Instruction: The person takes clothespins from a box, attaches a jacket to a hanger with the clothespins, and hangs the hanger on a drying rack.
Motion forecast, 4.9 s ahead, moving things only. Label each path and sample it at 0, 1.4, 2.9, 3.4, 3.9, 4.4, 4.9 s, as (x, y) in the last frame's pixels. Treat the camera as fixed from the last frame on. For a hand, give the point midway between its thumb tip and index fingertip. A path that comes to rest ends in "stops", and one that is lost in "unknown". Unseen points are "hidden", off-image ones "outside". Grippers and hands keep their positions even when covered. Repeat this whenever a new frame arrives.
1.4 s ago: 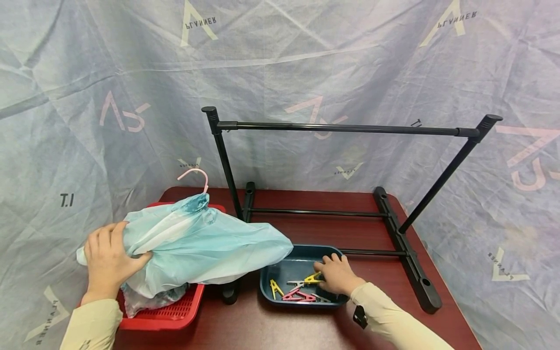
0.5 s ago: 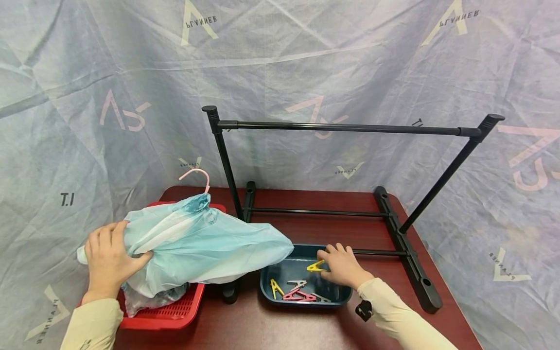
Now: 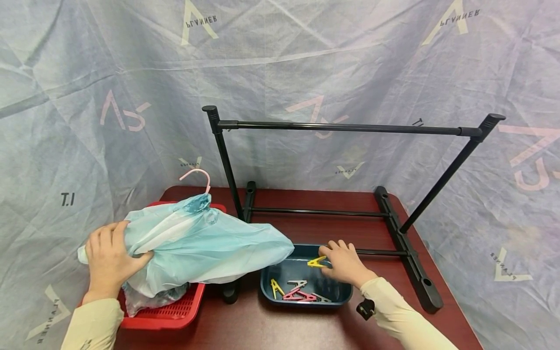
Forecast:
yellow clothespin: (316, 262) (316, 249) (308, 233) (302, 228) (296, 225) (290, 222) (285, 220)
right hand: (321, 265) (323, 251) (315, 237) (310, 234) (304, 231) (299, 227) (295, 224)

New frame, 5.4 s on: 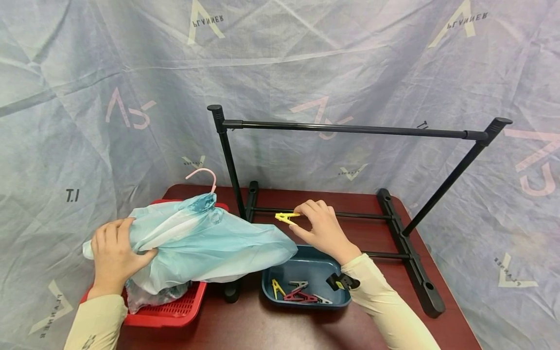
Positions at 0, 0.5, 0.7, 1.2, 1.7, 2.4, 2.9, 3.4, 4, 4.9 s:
yellow clothespin: (283, 217) (277, 214) (276, 214) (270, 213) (264, 213) (254, 215) (248, 216) (238, 215) (223, 215) (205, 220)
right hand: (293, 222) (286, 220) (285, 220) (279, 219) (273, 217) (264, 219) (257, 220) (247, 219) (231, 219) (213, 222)

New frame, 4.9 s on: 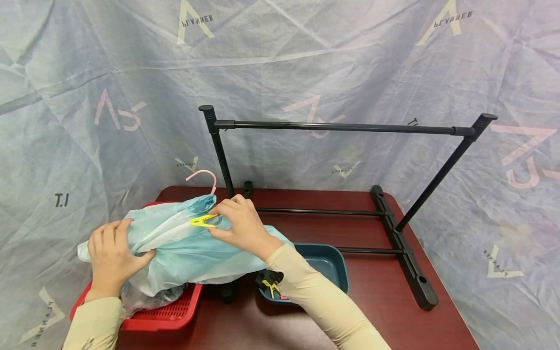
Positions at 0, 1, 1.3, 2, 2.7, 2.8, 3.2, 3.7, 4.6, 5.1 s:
yellow clothespin: (201, 222) (189, 220) (187, 218) (188, 216) (196, 214) (197, 214) stops
left hand: (138, 234) (140, 234) (139, 234) (140, 233) (144, 229) (144, 229) (146, 228) (148, 227) stops
right hand: (209, 224) (197, 221) (195, 220) (195, 218) (202, 217) (203, 216) (206, 217) (209, 217) (209, 219) (203, 213)

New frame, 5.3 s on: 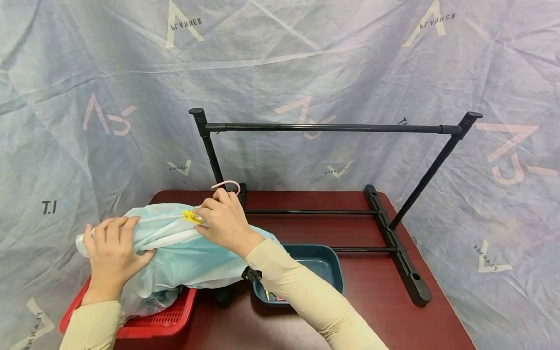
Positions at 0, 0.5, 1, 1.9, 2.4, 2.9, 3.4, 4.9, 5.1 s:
yellow clothespin: (192, 216) (189, 216) (186, 216) (178, 215) (175, 214) stops
left hand: (142, 231) (139, 231) (138, 232) (131, 236) (130, 236) stops
right hand: (195, 218) (198, 218) (206, 221) (227, 221) (239, 222) (246, 224) (253, 230) (264, 252) (265, 254)

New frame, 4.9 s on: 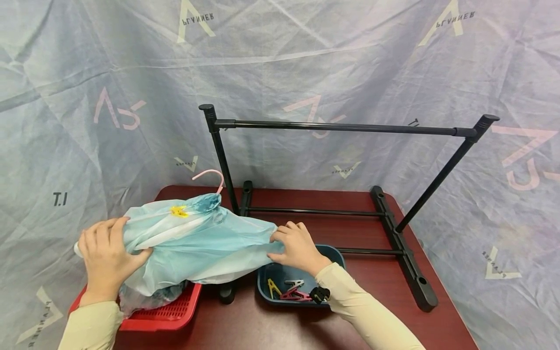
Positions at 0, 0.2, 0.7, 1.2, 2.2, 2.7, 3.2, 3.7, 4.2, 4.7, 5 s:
right hand: (269, 250) (271, 253) (273, 262) (274, 268) (275, 279) (273, 282) (272, 285) (272, 287) (272, 288) (275, 291) (277, 290)

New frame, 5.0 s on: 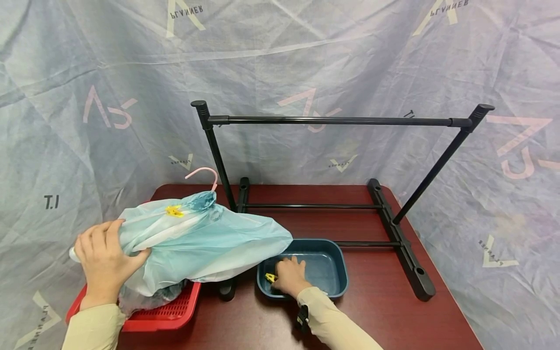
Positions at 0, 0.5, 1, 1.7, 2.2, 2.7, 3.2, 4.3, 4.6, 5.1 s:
yellow clothespin: (271, 278) (276, 277) (281, 274) (290, 267) (294, 263) (299, 258) (303, 256) (305, 248) (305, 246) (305, 242)
right hand: (276, 285) (280, 280) (286, 276) (292, 269) (297, 265) (302, 261) (306, 258) (309, 251) (309, 248) (308, 244)

